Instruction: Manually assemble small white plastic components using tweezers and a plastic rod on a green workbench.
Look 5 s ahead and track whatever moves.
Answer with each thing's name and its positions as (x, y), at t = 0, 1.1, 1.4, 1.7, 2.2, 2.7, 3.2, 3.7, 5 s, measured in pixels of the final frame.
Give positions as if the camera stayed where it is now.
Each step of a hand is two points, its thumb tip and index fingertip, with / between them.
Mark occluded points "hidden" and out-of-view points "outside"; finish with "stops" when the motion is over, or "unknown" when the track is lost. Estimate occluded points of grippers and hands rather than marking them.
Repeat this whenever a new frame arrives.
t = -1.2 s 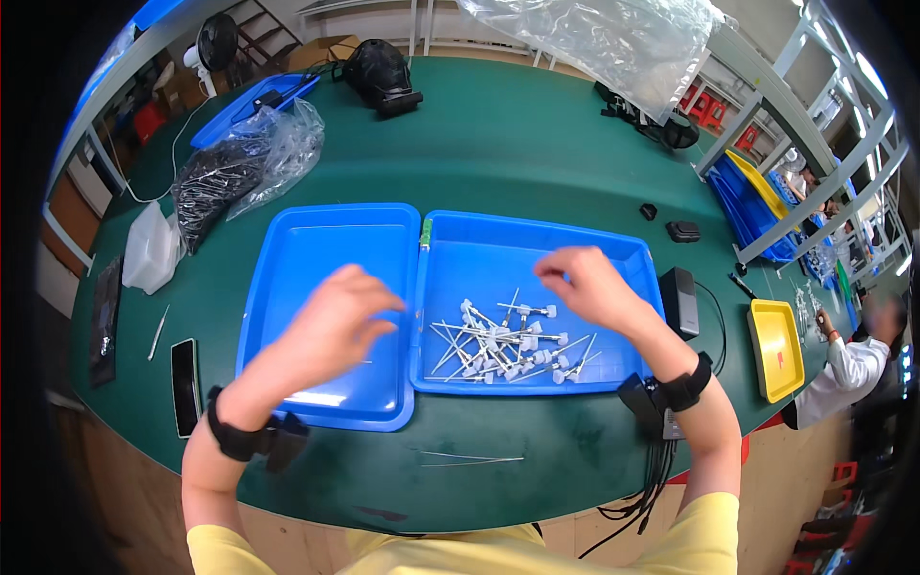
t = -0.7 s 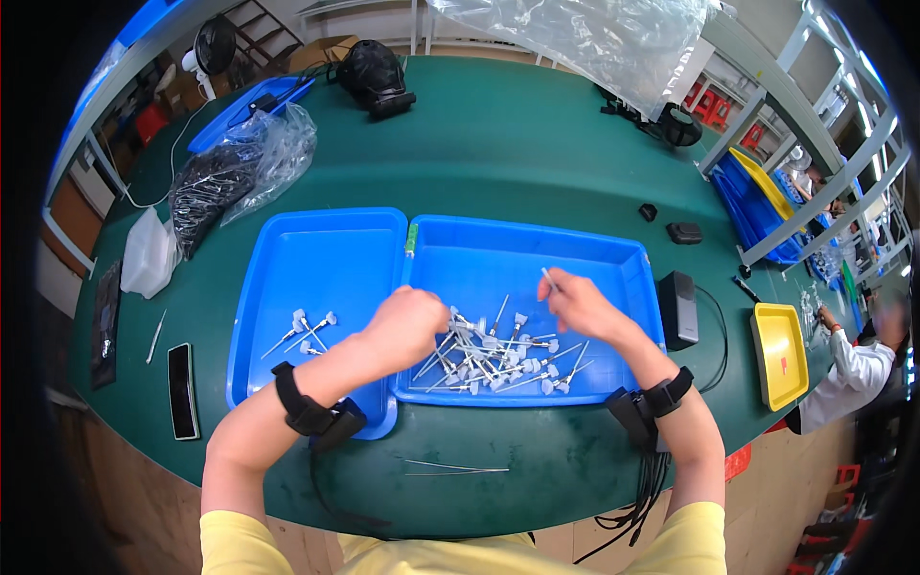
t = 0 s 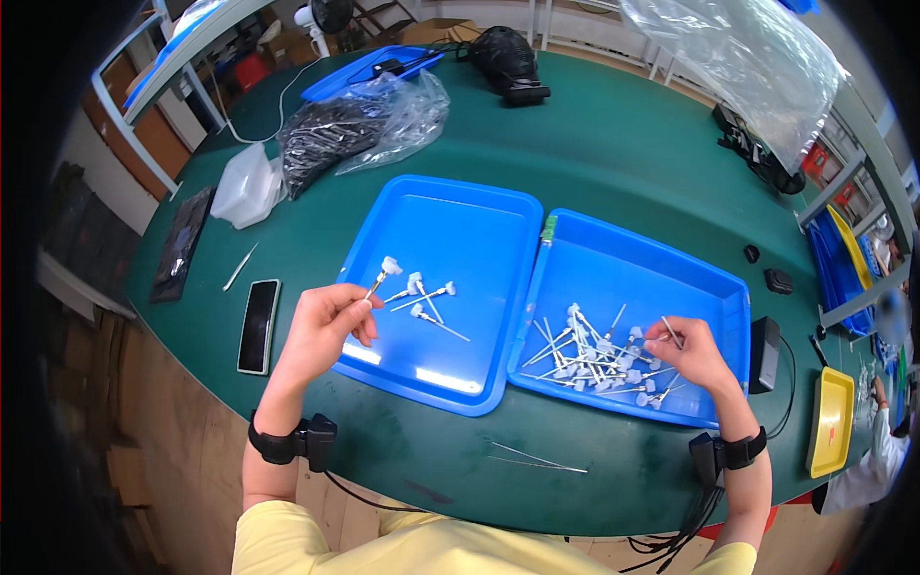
metal pin with white plastic head: (381, 280) (458, 355) (449, 329) (398, 321) (387, 329) stops
metal pin with white plastic head: (671, 333) (680, 335) (689, 346) (690, 354) (439, 361) (377, 341) stops
metal pin with white plastic head: hidden hidden hidden hidden hidden hidden (607, 298) (597, 292) (369, 276)
left hand: (367, 305)/(379, 309) (422, 350)/(425, 354) (418, 334)/(426, 330) (374, 336)/(378, 329) (361, 341)/(355, 321) (376, 352)/(378, 331) (506, 354)/(519, 332) (480, 349)/(487, 333) (500, 401)/(516, 386)
right hand: (647, 352)/(648, 340) (654, 336)/(656, 337) (663, 345)/(664, 344) (662, 352)/(657, 348) (465, 357)/(463, 330) (596, 304)/(604, 304) (597, 324)/(593, 316) (592, 316)/(591, 308) (555, 313)/(554, 297)

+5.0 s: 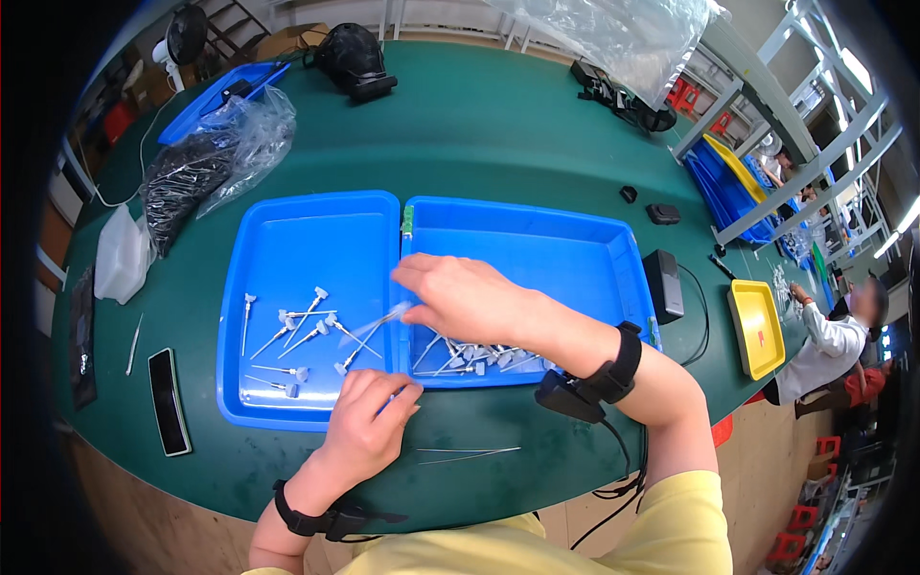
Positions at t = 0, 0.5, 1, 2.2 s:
metal pin with white plastic head: (377, 322) (529, 312) (570, 346) (577, 365)
left hand: (408, 409)/(417, 391) (444, 390)/(455, 368) (445, 400)/(452, 377) (441, 399)/(450, 378)
right hand: (434, 305)/(428, 289) (552, 318)/(538, 315) (585, 338)/(574, 336) (590, 353)/(585, 349)

